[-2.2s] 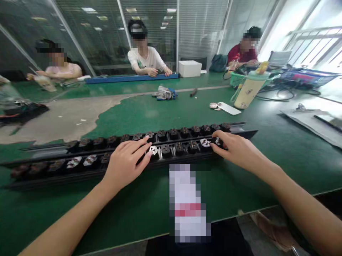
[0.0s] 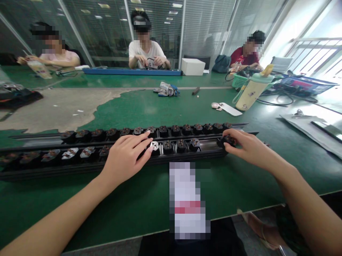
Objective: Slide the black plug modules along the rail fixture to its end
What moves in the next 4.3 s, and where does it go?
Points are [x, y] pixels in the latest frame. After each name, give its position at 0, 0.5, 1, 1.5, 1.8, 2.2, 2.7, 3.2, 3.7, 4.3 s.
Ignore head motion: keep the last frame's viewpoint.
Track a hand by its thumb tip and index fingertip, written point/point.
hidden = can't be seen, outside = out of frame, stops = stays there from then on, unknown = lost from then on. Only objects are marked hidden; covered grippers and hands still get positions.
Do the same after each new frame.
black plug module: [227, 142] [253, 145] [254, 147] stops
black plug module: [194, 145] [194, 145] [194, 145] [204, 144] [227, 142] [247, 139] [247, 146] [245, 149] stops
black plug module: [181, 146] [181, 146] [181, 146] [181, 146] [181, 146] [181, 146] [181, 146] [181, 147] [208, 142] [231, 142]
right hand: [224, 144]/[221, 137] [247, 149]/[246, 144] [211, 146]/[204, 135] [202, 147]/[199, 141] [224, 145]/[223, 139] [241, 143]/[244, 138] [242, 145]/[246, 137] [178, 151]/[178, 142] [204, 146]/[205, 141] [226, 144]/[228, 139]

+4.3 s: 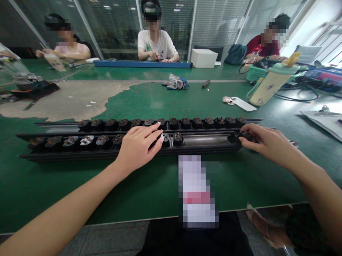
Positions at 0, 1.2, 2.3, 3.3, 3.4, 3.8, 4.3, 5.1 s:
black plug module: [244, 137] [252, 141] [268, 142] stops
black plug module: [178, 139] [178, 139] [187, 139] [234, 138] [235, 138] [241, 138] [241, 138] [248, 138]
right hand: [238, 139]/[240, 134] [250, 138]/[245, 131] [186, 141]/[184, 136] [236, 140]/[231, 134] [238, 140]/[233, 134] [243, 140]/[239, 135] [244, 140]/[239, 136] [250, 137]/[244, 131]

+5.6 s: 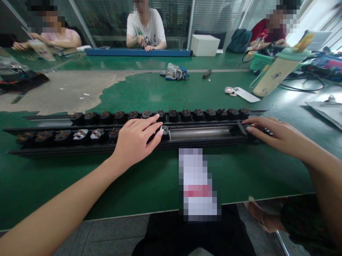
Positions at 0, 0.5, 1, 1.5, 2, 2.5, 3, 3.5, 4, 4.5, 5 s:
black plug module: [251, 130] [260, 131] stops
black plug module: [165, 132] [165, 132] [167, 131] [189, 130] [220, 129] [245, 128] [252, 133] [257, 133] [264, 133] [274, 132] [274, 132]
black plug module: hidden hidden hidden hidden hidden hidden hidden [149, 134] [175, 132] [185, 131] [222, 130]
left hand: [161, 132]/[162, 125] [161, 132]/[162, 123] [160, 133]/[163, 131] [160, 133]/[162, 132] [160, 132]/[162, 133] [160, 132]/[161, 133] [157, 130]/[162, 127] [149, 122]/[142, 132] [167, 139]/[167, 135] [157, 130]/[155, 128] [140, 124]/[135, 125]
right hand: [248, 130]/[241, 124] [255, 131]/[251, 124] [168, 137]/[163, 128] [184, 136]/[183, 130] [218, 134]/[215, 127] [245, 131]/[243, 126] [245, 138]/[241, 131] [240, 137]/[231, 129] [204, 138]/[197, 129] [184, 138]/[179, 130] [220, 135]/[214, 129]

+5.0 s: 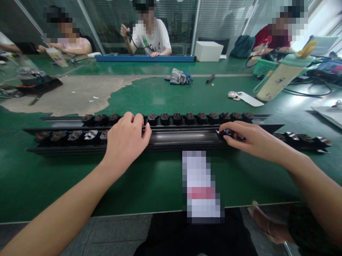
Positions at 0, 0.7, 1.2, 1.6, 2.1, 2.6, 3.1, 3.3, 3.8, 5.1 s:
black plug module: [226, 133] [249, 133] [254, 135] [257, 136] [255, 137] [263, 136] [264, 136] [265, 136] [265, 136] hidden
black plug module: hidden hidden hidden [150, 135] [164, 134] [166, 135] [183, 135] [190, 135] [203, 134] [255, 135]
left hand: [146, 126]/[141, 127] [144, 126]/[135, 134] [145, 127]/[133, 134] [150, 126]/[140, 135] [159, 130]/[160, 135] [160, 131]/[164, 129] [173, 142]/[177, 140] [174, 146]/[182, 140] [143, 123]/[138, 127] [133, 132]/[129, 134]
right hand: [223, 138]/[218, 133] [248, 137]/[244, 132] unknown

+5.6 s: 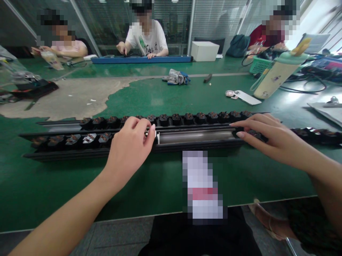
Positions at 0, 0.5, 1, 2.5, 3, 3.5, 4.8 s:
black plug module: [257, 133] [261, 133] [266, 134] hidden hidden hidden hidden
black plug module: [151, 136] [154, 135] [183, 135] [246, 130] [259, 132] [256, 132] [261, 132]
black plug module: [105, 138] [105, 138] [105, 138] hidden hidden hidden [176, 134]
left hand: [151, 128]/[149, 130] [151, 130]/[147, 140] [179, 155]/[187, 147] [121, 125]/[106, 127] [118, 134]/[106, 136] [130, 135]/[119, 135] [167, 137]/[167, 139]
right hand: [239, 136]/[230, 128] [228, 140]/[220, 134] [209, 138]/[202, 132] [242, 134]/[239, 128] [255, 135]/[251, 129] [254, 137]/[249, 131] [171, 142]/[168, 131]

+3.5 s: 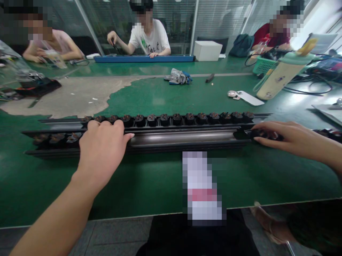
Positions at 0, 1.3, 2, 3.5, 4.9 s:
black plug module: hidden [177, 134] [225, 132] [249, 136] [247, 136]
left hand: [130, 134]/[119, 134] [167, 137]/[168, 139] [165, 139]/[158, 148] [163, 138]/[158, 145] unknown
right hand: [256, 138]/[251, 132] [171, 142]/[169, 131] [220, 138]/[220, 132] [248, 142]/[240, 133] [260, 147]/[247, 137]

